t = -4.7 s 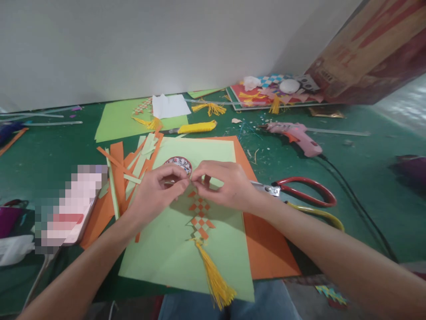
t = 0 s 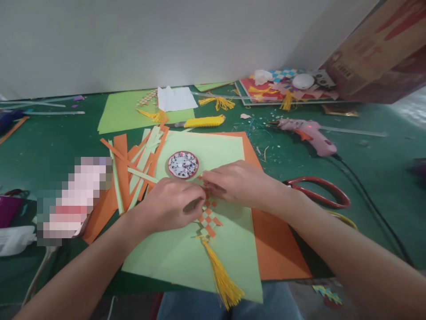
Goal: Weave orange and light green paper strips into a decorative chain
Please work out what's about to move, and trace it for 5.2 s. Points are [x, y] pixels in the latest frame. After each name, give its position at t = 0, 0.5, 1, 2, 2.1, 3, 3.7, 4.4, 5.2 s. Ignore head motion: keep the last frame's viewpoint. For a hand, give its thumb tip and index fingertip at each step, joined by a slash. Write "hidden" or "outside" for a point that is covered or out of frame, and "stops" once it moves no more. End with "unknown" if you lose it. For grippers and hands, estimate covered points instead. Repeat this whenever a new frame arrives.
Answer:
small googly eye: hidden hidden hidden hidden hidden hidden [199, 164] [207, 172] [208, 172]
left hand: [198, 198]/[198, 204] [198, 197]/[198, 203] [197, 194]/[199, 200] [160, 155]/[168, 156] [165, 158]/[174, 159] [177, 156]/[176, 165] [207, 162]/[205, 176] [211, 165]/[200, 179] [211, 170]/[201, 180]
right hand: [213, 186]/[213, 188] [216, 181]/[217, 189] [219, 169]/[212, 177] [216, 167]/[210, 170] [216, 167]/[210, 171] [215, 168]/[215, 175] [207, 170]/[199, 169] [216, 170]/[213, 182] [215, 174]/[212, 186]

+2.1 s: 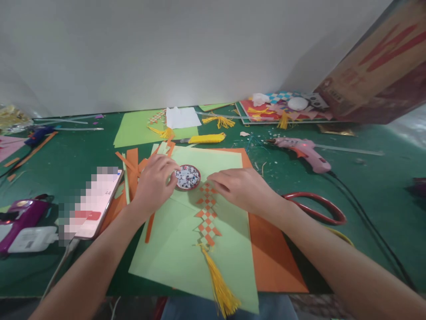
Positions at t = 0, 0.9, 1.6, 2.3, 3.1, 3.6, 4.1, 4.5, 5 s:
small googly eye: hidden hidden [202, 178] [208, 185] stops
left hand: [173, 170]/[181, 172] [183, 169]/[182, 177] [208, 177]/[207, 188] [211, 179]/[202, 191] [211, 183]/[203, 191] [208, 180]/[199, 190] [211, 179]/[202, 191] [213, 180]/[204, 192] [204, 187]/[202, 195]
right hand: [217, 180]/[213, 184] [217, 181]/[217, 188] [208, 183]/[201, 182] [215, 183]/[213, 193] [215, 186]/[213, 197] [211, 186]/[210, 194] [211, 189]/[210, 193] stops

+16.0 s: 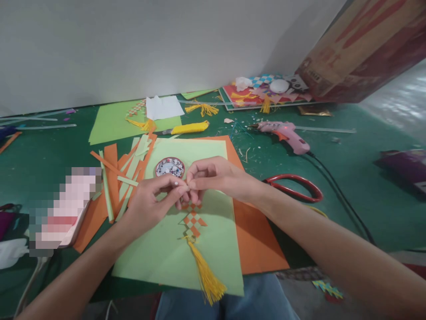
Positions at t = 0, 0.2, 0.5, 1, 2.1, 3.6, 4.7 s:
small googly eye: [188, 186] [188, 186] [188, 187] [187, 187] [189, 190] [189, 193] [191, 195]
left hand: [188, 188]/[187, 198] [187, 188]/[187, 199] [188, 189]/[187, 199] [185, 190]/[186, 199] [188, 190]/[186, 200] [189, 194]/[187, 205] [191, 196]/[190, 207]
right hand: [185, 185]/[190, 189] [185, 185]/[190, 189] [183, 186]/[190, 190] [184, 188]/[190, 190] [189, 192]/[192, 192] [186, 193]/[189, 197] [188, 195]/[191, 199]

